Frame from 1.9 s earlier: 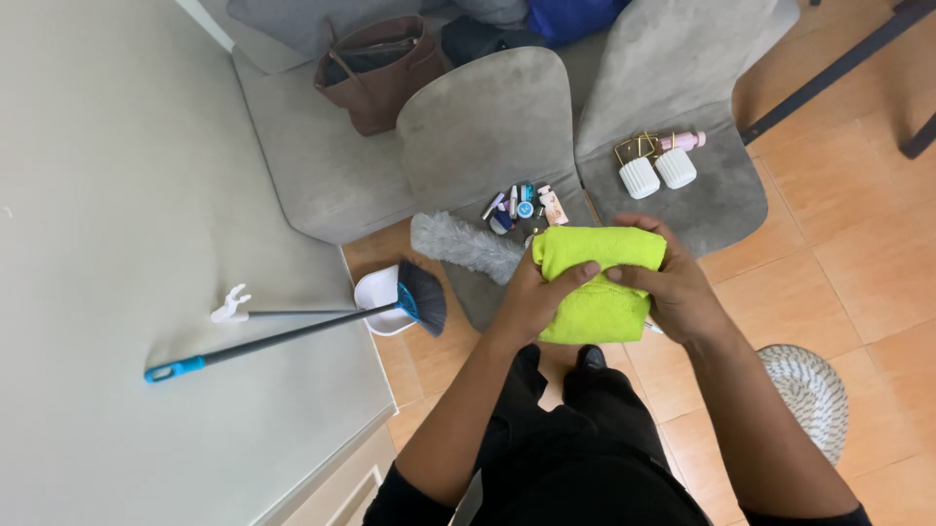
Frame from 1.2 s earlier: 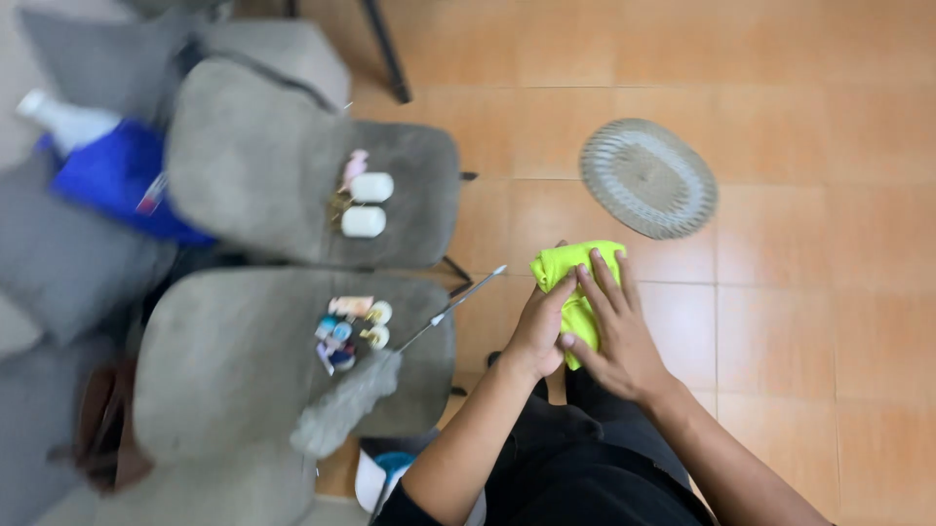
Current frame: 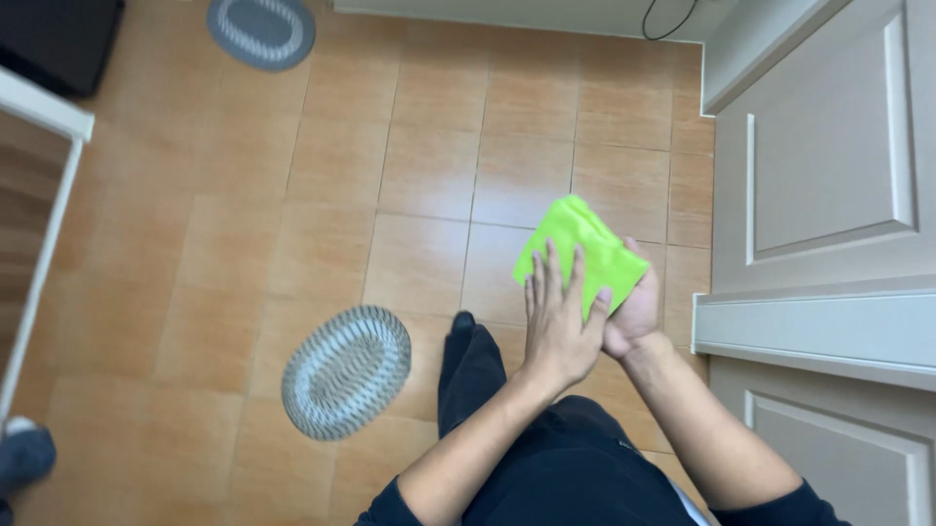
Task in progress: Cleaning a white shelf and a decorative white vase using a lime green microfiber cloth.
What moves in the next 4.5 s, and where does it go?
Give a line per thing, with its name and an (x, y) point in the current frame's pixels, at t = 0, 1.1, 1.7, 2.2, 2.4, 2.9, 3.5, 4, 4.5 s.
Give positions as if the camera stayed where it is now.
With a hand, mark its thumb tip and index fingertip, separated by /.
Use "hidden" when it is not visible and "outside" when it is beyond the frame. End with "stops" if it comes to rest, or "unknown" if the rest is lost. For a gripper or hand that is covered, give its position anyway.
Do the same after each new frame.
lime green microfiber cloth: (581, 256) (673, 5) outside outside outside outside outside outside outside
left hand: (607, 294)/(574, 245) (665, 26)/(673, 13) outside outside outside outside outside outside outside
right hand: (627, 241)/(572, 222) (689, 2)/(657, 13) outside outside outside outside outside outside outside

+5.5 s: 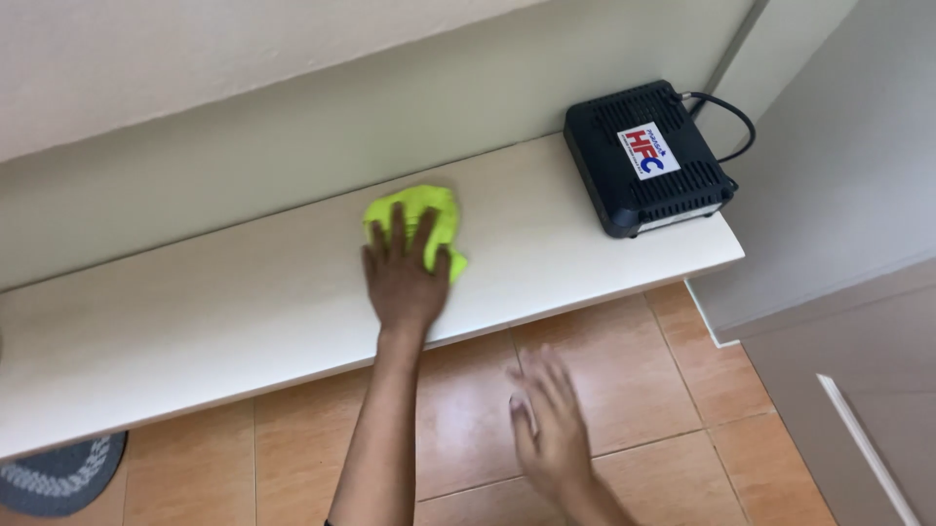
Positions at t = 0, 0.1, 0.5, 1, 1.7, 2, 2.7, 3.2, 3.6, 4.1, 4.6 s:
lime green microfiber cloth: (415, 225) (402, 228) (348, 274) (198, 343) (396, 192) (254, 244) (219, 275) (380, 263) (312, 238) (315, 231) (355, 204)
left hand: (444, 247)/(431, 209) (435, 255)/(422, 216) (403, 296)/(380, 263) (232, 361)/(212, 335) (408, 229)/(406, 194) (284, 261)/(265, 237) (259, 292)/(242, 265) (393, 305)/(386, 267) (351, 262)/(330, 232) (357, 264)/(336, 234) (329, 310)/(307, 282)
right hand: (520, 401)/(513, 372) (507, 326)/(508, 299) (517, 281)/(525, 248) (524, 282)/(530, 248) (512, 280)/(520, 246) (512, 274)/(519, 240) (518, 273)/(525, 241) (515, 285)/(524, 252) (519, 288)/(529, 254) (511, 289)/(520, 258) (360, 247)/(355, 226)

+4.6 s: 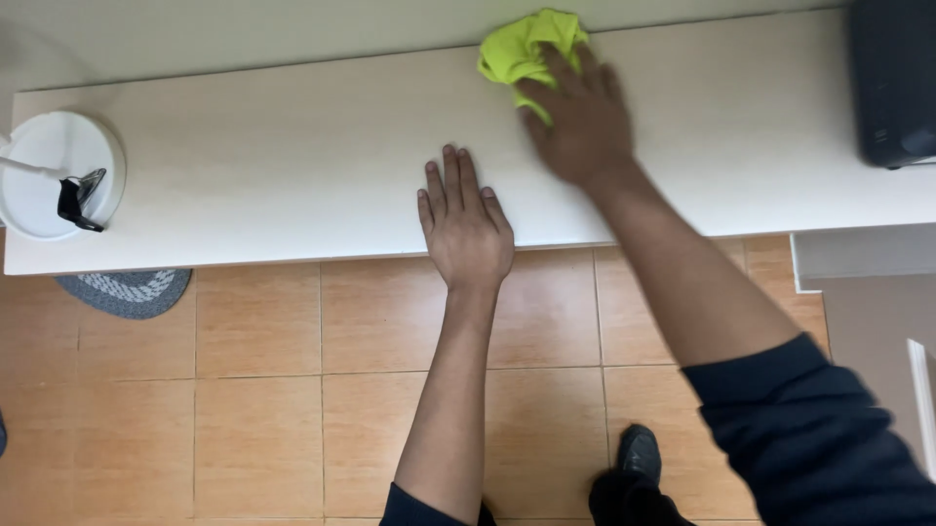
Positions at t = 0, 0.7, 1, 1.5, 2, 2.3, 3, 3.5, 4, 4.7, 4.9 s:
lime green microfiber cloth: (532, 53) (727, 156) (547, 155) (517, 195) (604, 171) (343, 164) (282, 183) (465, 109) (291, 173) (51, 128) (27, 192)
white stand mirror with round tray base: (56, 172) (56, 172) (56, 172) (56, 172) (56, 172) (56, 172) (61, 154) (58, 160) outside outside outside
left hand: (483, 190)/(458, 148) (484, 194)/(455, 152) (378, 248)/(362, 206) (379, 257)/(358, 212) (372, 269)/(363, 230) (155, 229)/(82, 197) (110, 176)/(83, 174) (97, 189)/(84, 177) (27, 232)/(22, 221) (5, 281)/outside outside
right hand: (525, 115)/(521, 86) (700, 201)/(739, 142) (501, 183)/(547, 126) (522, 231)/(515, 192) (586, 191)/(604, 161) (323, 199)/(330, 150) (287, 225)/(270, 177) (441, 137)/(465, 85) (314, 217)/(288, 167) (84, 161)/(35, 127) (61, 227)/(19, 196)

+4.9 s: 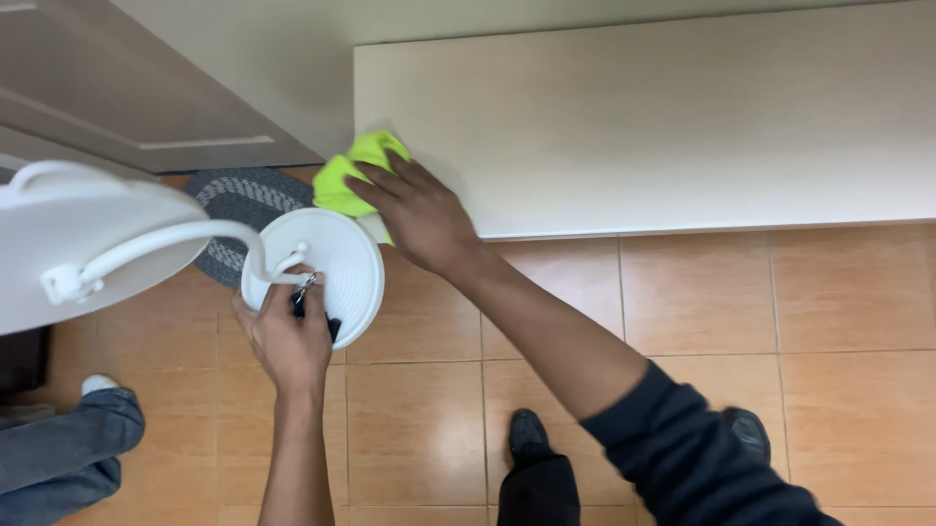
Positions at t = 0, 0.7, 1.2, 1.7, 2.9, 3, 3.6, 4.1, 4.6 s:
lime green microfiber cloth: (360, 175) (657, 124) (483, 219) outside (747, 45) (645, 46) (363, 148) (539, 91) (557, 205)
white stand mirror with round tray base: (212, 256) (239, 308) (271, 310) (430, 288) (317, 335) (298, 347) (273, 376) (264, 350) (286, 314)
left hand: (318, 285)/(306, 269) (348, 311)/(336, 299) (387, 322)/(369, 305) (527, 297)/(509, 285) (420, 320)/(405, 309) (407, 328)/(393, 313) (387, 354)/(369, 335) (390, 342)/(382, 334) (405, 313)/(394, 304)
right hand: (384, 214)/(352, 180) (617, 161)/(646, 120) (496, 262)/(478, 225) outside (691, 82)/(747, 29) (594, 89)/(640, 33) (388, 196)/(353, 154) (522, 139)/(530, 92) (563, 246)/(555, 217)

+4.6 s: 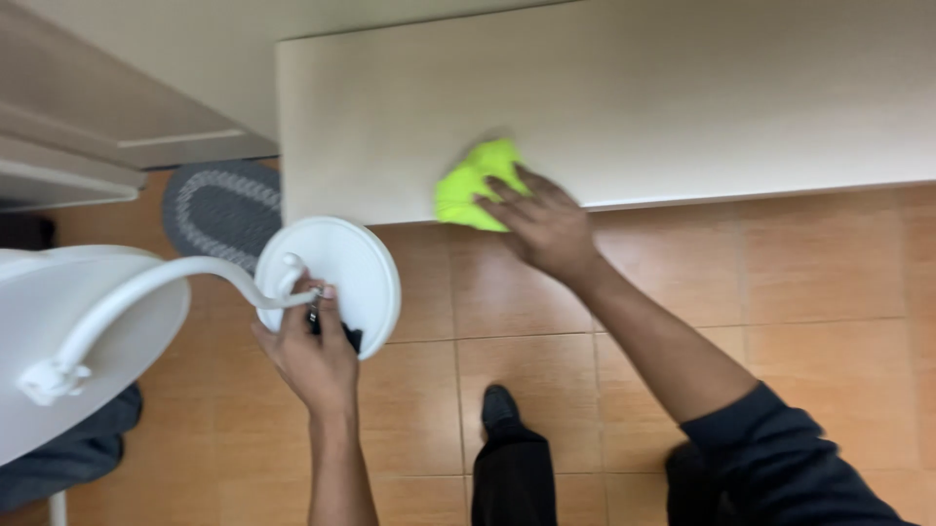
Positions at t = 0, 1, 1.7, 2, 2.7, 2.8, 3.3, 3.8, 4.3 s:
lime green microfiber cloth: (481, 186) (812, 140) (913, 171) outside outside outside (800, 222) (656, 233) (676, 223)
white stand mirror with round tray base: (212, 297) (333, 109) (362, 134) stops
left hand: (331, 293)/(324, 285) (348, 118)/(336, 112) (815, 212)/(803, 178) outside/(909, 154) outside/(922, 167) (930, 220)/(916, 182) (672, 257)/(657, 256) (649, 220)/(622, 219) (664, 207)/(627, 210)
right hand: (493, 225)/(478, 197) (794, 175)/(815, 144) (878, 210)/(918, 175) outside outside outside (781, 199)/(830, 232) (693, 270)/(682, 236) (716, 256)/(700, 229)

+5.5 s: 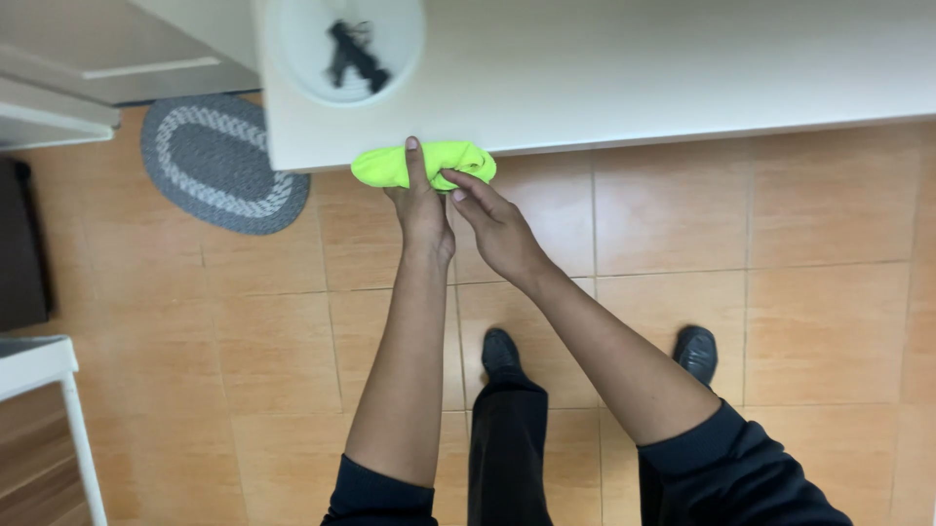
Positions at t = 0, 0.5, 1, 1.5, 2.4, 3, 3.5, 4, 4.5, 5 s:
lime green microfiber cloth: (424, 165) (836, 139) outside outside outside outside outside outside outside outside
left hand: (411, 143)/(395, 158) (833, 116)/(768, 128) outside outside outside outside outside outside outside outside
right hand: (458, 194)/(443, 173) (912, 161)/(871, 147) outside outside outside outside outside outside outside outside

